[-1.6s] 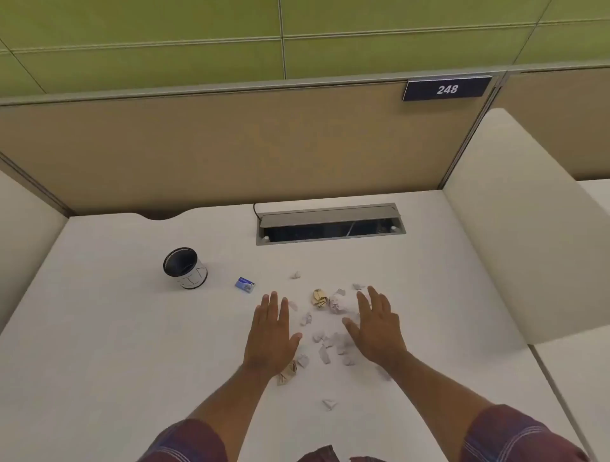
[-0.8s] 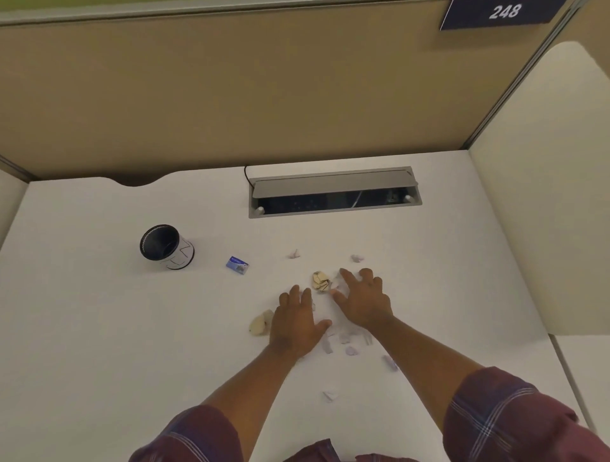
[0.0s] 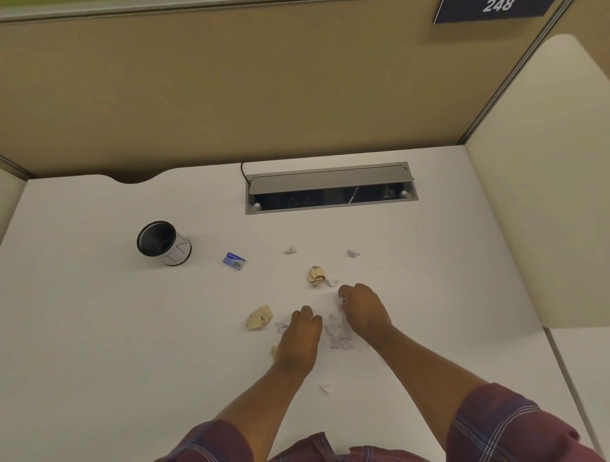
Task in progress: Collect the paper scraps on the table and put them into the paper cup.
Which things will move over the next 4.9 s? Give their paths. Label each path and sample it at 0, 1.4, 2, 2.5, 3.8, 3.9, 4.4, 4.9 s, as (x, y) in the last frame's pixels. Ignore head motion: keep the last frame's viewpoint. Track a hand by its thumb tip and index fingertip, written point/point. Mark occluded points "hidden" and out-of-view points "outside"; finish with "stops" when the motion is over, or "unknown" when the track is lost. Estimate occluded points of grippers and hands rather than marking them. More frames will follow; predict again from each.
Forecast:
bunch of white paper scraps: (342, 301) (152, 229) (153, 238) (164, 242) stops
bunch of white paper scraps: hidden (148, 347) (129, 347) (128, 312) hidden hidden hidden hidden
bunch of white paper scraps: (338, 332) (338, 332) (338, 332) (338, 332) (338, 332) (338, 332) (344, 348) (335, 342)
left hand: (305, 339)/(315, 323) (141, 353)/(151, 351) (123, 350)/(134, 343) (126, 311)/(135, 306) (179, 260)/(174, 246) (202, 277)/(196, 259) (301, 348)/(294, 323) (295, 337)/(302, 321)
right hand: (351, 307)/(343, 301) (143, 235)/(138, 234) (145, 237)/(144, 235) (165, 235)/(163, 227) (306, 328)/(325, 300) (320, 331)/(338, 303) (361, 346)/(386, 322) (329, 348)/(352, 315)

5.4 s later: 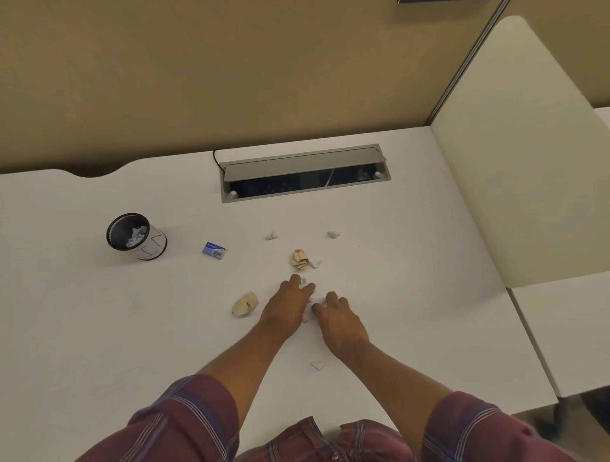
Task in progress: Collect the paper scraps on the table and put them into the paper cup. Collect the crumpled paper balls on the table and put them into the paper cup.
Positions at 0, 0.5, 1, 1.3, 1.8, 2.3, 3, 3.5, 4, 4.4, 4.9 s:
bunch of white paper scraps: (313, 311) (326, 316) (306, 304) (223, 284) (95, 224) (80, 238) hidden hidden hidden hidden hidden
bunch of white paper scraps: (302, 284) (304, 317) (252, 308) (202, 309) (140, 334) (128, 333) (132, 232) stops
left hand: (301, 303)/(309, 285) (295, 310)/(295, 312) (245, 308)/(248, 318) (189, 313)/(198, 316) (125, 340)/(136, 338) (114, 336)/(123, 332) (106, 236)/(114, 229) (123, 241)/(116, 224) (210, 277)/(199, 253) (270, 275)/(254, 245) (285, 262)/(274, 231)
right hand: (327, 319)/(320, 311) (339, 315)/(329, 311) (305, 307)/(310, 301) (229, 283)/(235, 277) (131, 226)/(123, 225) (125, 234)/(119, 236) (219, 265)/(215, 259) (286, 307)/(279, 295) (315, 300)/(313, 286) (334, 273)/(342, 249) (319, 256)/(327, 232)

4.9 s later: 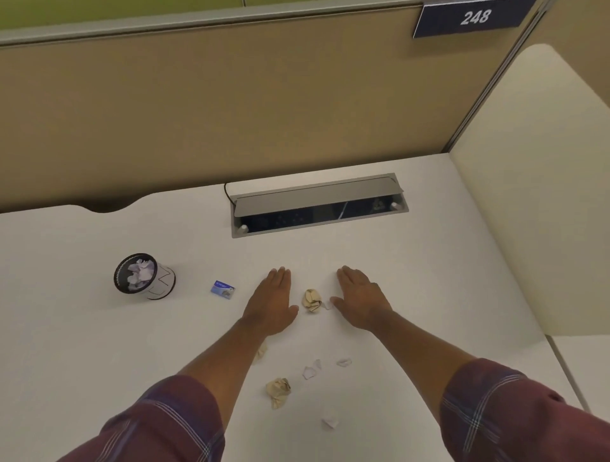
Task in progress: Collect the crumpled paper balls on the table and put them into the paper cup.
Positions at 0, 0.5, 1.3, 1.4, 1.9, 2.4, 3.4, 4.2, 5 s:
bunch of white paper scraps: hidden hidden hidden hidden hidden (299, 362) (136, 275) hidden hidden
bunch of white paper scraps: (311, 371) (316, 364) (319, 397) (319, 400) (321, 422) (245, 416) (123, 349) (149, 268) (142, 271)
left hand: (296, 304)/(285, 269) (316, 369)/(307, 330) (335, 431)/(324, 400) (327, 426)/(324, 407) (317, 422)/(316, 423) (235, 421)/(240, 414) (102, 357)/(110, 348) (119, 273)/(130, 264) (203, 323)/(192, 299)
right hand: (333, 297)/(341, 270) (336, 354)/(331, 327) (357, 395)/(350, 383) (361, 395)/(355, 390) (358, 385)/(350, 383) (289, 372)/(291, 370) (128, 279)/(125, 275) (229, 318)/(229, 302) (306, 324)/(303, 303)

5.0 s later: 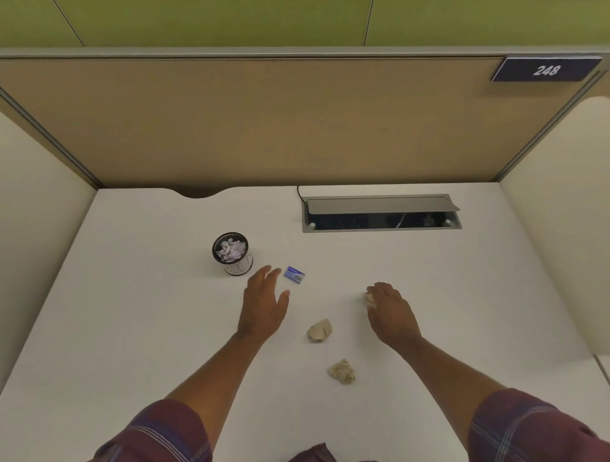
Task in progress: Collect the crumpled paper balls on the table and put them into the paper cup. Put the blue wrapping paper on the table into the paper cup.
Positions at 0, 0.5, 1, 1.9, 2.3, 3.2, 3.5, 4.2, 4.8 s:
crumpled tan paper ball: (370, 299) (373, 293) (350, 294) (301, 295) (236, 247) (233, 245) (233, 245) hidden hidden
crumpled tan paper ball: (320, 331) (326, 324) (335, 348) (261, 338) (220, 341) (208, 268) (225, 239) stops
crumpled tan paper ball: (342, 371) (344, 369) hidden hidden (222, 351) (212, 277) (219, 269) (231, 254) (231, 254)
left hand: (289, 295)/(279, 275) (358, 373)/(337, 325) (335, 371)/(343, 361) (269, 352)/(271, 333) (220, 353)/(212, 328) (215, 273)/(200, 254) (230, 249)/(217, 229) (239, 276)/(203, 250) (230, 321)/(206, 288)
right hand: (375, 310)/(371, 293) (378, 320)/(371, 290) (392, 331)/(380, 327) (296, 298)/(302, 290) (234, 255)/(237, 245) (261, 271)/(273, 255) (290, 291)/(300, 274) (297, 291)/(305, 278) (295, 283)/(291, 274)

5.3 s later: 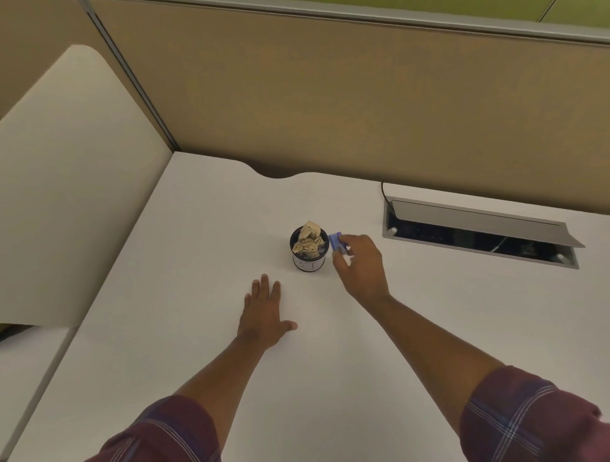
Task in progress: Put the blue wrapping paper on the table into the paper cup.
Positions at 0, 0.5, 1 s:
blue wrapping paper: (339, 244) (307, 240) (303, 241)
right hand: (337, 250)/(341, 238) (313, 247)/(310, 238) (316, 248)/(309, 242)

